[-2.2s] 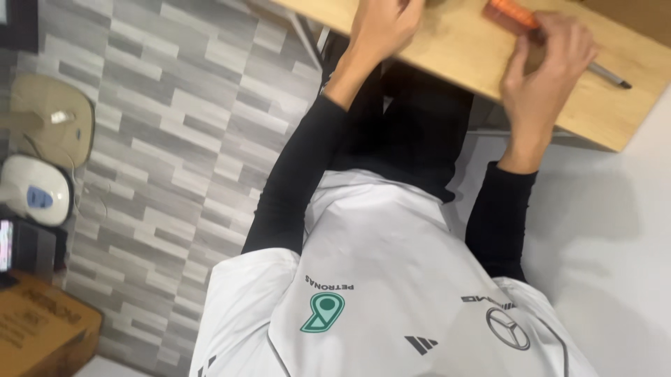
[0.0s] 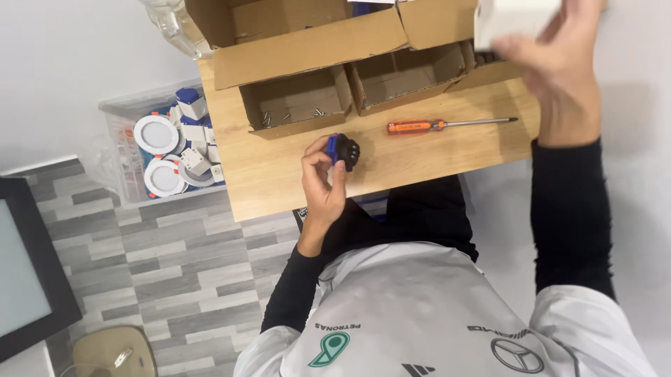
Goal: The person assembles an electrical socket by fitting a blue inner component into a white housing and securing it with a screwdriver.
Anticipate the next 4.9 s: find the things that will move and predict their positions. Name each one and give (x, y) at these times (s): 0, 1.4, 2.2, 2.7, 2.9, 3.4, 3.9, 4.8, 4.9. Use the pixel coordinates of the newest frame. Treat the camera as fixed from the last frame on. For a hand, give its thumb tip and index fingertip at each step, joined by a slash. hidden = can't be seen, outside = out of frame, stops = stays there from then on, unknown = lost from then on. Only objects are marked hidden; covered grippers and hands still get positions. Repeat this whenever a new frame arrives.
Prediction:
blue socket insert with lid: (342, 151) (401, 164) stops
white socket housing: (514, 21) (408, 165) (405, 162) (403, 162) (403, 162) (403, 162) (404, 168) stops
left hand: (338, 163)/(331, 159) (418, 179)/(396, 147) (423, 182)/(412, 151) (417, 166)/(408, 159) (416, 167)/(409, 159) (414, 163)/(407, 150) (387, 129)/(399, 121) (389, 136)/(399, 129) (388, 134)/(399, 127)
right hand: (500, 55)/outside (394, 179)/(405, 140) (391, 176)/(403, 139) (392, 168)/(401, 140) (392, 171)/(402, 140) (438, 165)/(426, 123) (443, 85)/(439, 75) (415, 89)/(409, 87) (415, 93)/(411, 86)

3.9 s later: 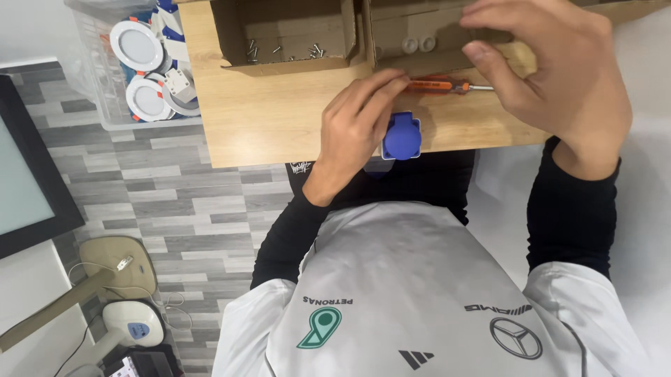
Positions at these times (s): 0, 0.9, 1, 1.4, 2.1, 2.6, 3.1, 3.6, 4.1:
blue socket insert with lid: (402, 137) (402, 137) (402, 137) (405, 134) (385, 130) (379, 127) (387, 139) (395, 146) (418, 163)
white socket housing: (399, 139) (399, 139) (399, 139) (404, 135) (382, 126) (377, 125) (389, 128) (398, 129) (418, 137)
white rubber grommet: (428, 44) (429, 32) (428, 37) (487, 89) (463, 119) (418, 123) (416, 134) (419, 139) hidden
left hand: (388, 85)/(405, 77) (389, 94)/(403, 87) (389, 91)/(403, 84) (404, 94)/(403, 79) (391, 149)/(393, 123) (386, 144)/(390, 121) (394, 154)/(398, 135) (396, 155)/(405, 146) (422, 166)/(437, 175)
right hand: (470, 36)/(469, 20) (437, 32)/(430, 27) (434, 39)/(431, 27) (474, 88)/(487, 77) (459, 123)/(470, 111) (420, 128)/(421, 118) (419, 135)/(417, 127) (414, 142)/(418, 129) (452, 129)/(435, 145)

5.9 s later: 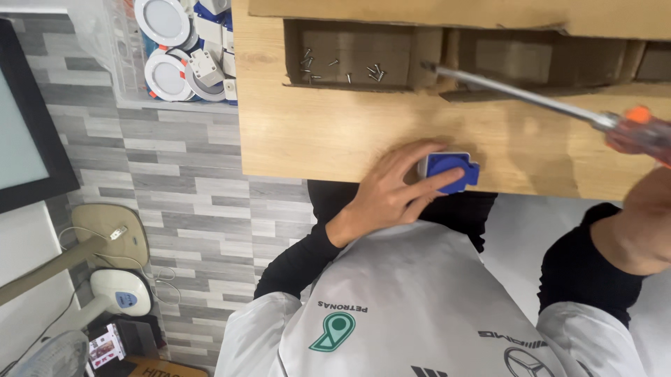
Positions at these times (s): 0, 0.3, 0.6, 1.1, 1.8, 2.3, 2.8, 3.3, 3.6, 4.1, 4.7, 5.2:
orange-handled screwdriver: hidden (474, 70) (418, 64) (439, 52) (616, 157) (587, 191) (597, 206) (577, 223) (563, 225) (546, 208) (538, 207) (549, 232)
blue socket insert with lid: (451, 173) (454, 168) (454, 162) (454, 165) (443, 186) (443, 186) (450, 182) (449, 178) (452, 180) stops
white socket housing: (435, 168) (435, 166) (435, 162) (437, 163) (430, 184) (430, 184) (443, 178) (430, 182) stops
small metal screw: hidden hidden hidden (312, 21) (413, 108) (416, 174) (446, 195) (478, 216) (485, 217) (475, 200) (475, 198) (495, 215)
left hand: (442, 183)/(459, 171) (436, 174)/(463, 166) (434, 166)/(466, 159) (440, 173)/(466, 163) (392, 186)/(380, 163) (420, 185)/(427, 178) (463, 212)/(466, 193) (452, 203)/(477, 176) (442, 202)/(477, 176) (448, 202)/(476, 177) (452, 203)/(476, 175) (454, 203)/(479, 175)

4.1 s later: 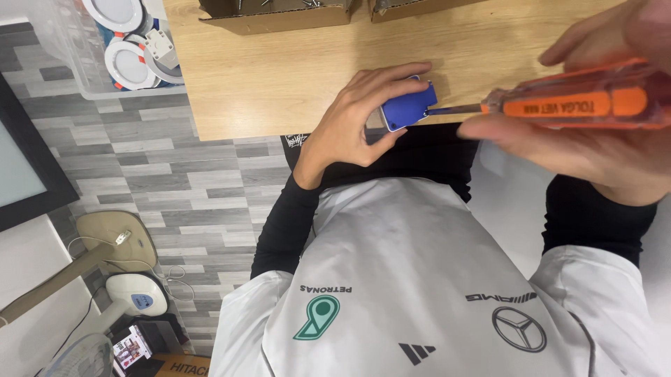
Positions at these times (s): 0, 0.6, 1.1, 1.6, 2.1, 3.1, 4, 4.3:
orange-handled screwdriver: (503, 107) (495, 108) (498, 120) (495, 114) (497, 127) (485, 127) (489, 125) (490, 114)
small metal screw: (426, 112) (426, 110) (433, 110) (438, 112) (452, 113) (446, 114) (452, 113) (454, 109)
right hand: (503, 121)/(521, 91) (489, 131)/(500, 100) (550, 135)/(490, 80) (467, 144)/(550, 67) (481, 162)/(515, 107) (468, 145)/(507, 89) (459, 141)/(496, 90) (510, 139)/(485, 114)

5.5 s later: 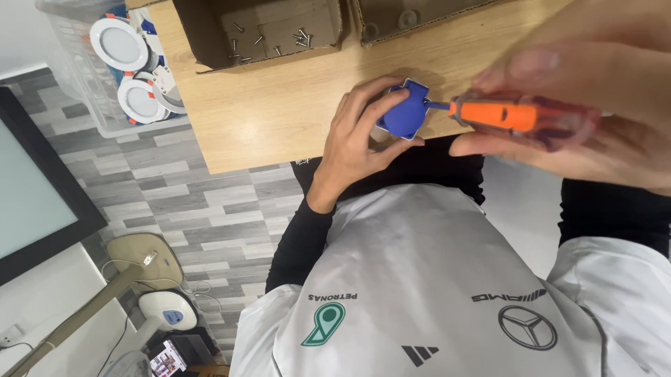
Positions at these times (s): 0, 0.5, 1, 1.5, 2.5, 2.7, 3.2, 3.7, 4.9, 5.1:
orange-handled screwdriver: (470, 111) (408, 63) (346, 14) (377, 16) (509, 116) (508, 123) (525, 130) (555, 125) (516, 111) (506, 124)
blue socket insert with lid: (404, 111) (404, 104) (404, 97) (384, 99) (385, 126) (385, 126) (385, 126) (398, 120) (406, 128) (404, 128)
white socket housing: (392, 117) (389, 110) (385, 100) (367, 103) (373, 131) (373, 131) (373, 131) (386, 129) (387, 136) (386, 135)
small metal screw: (426, 104) hidden hidden hidden hidden hidden hidden (421, 102) (409, 101) (408, 101)
small metal screw: hidden (264, 36) (264, 36) (264, 38) (330, 126) (336, 128) (373, 138) (426, 129) (433, 120) (433, 120)
left hand: (424, 140)/(403, 93) (426, 130)/(407, 86) (432, 138)/(404, 85) (412, 154)/(378, 92) (318, 150)/(316, 143) (325, 151)/(323, 141) (361, 156)/(360, 150) (396, 140)/(419, 114) (424, 154)/(416, 114) (424, 156)/(416, 114)

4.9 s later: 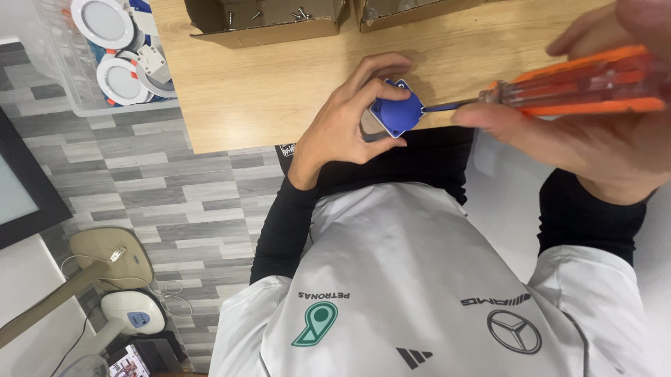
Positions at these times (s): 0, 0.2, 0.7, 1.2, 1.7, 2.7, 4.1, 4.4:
orange-handled screwdriver: (503, 96) (494, 109) (496, 103) (497, 119) (501, 114) (490, 126) (477, 111) (478, 109)
right hand: (466, 110)/(533, 96) (514, 144)/(494, 111) (479, 106)/(522, 95) (541, 125)/(587, 84) (464, 134)/(564, 66) (430, 179)/(533, 99) (526, 108)/(501, 85) (533, 113)/(526, 62)

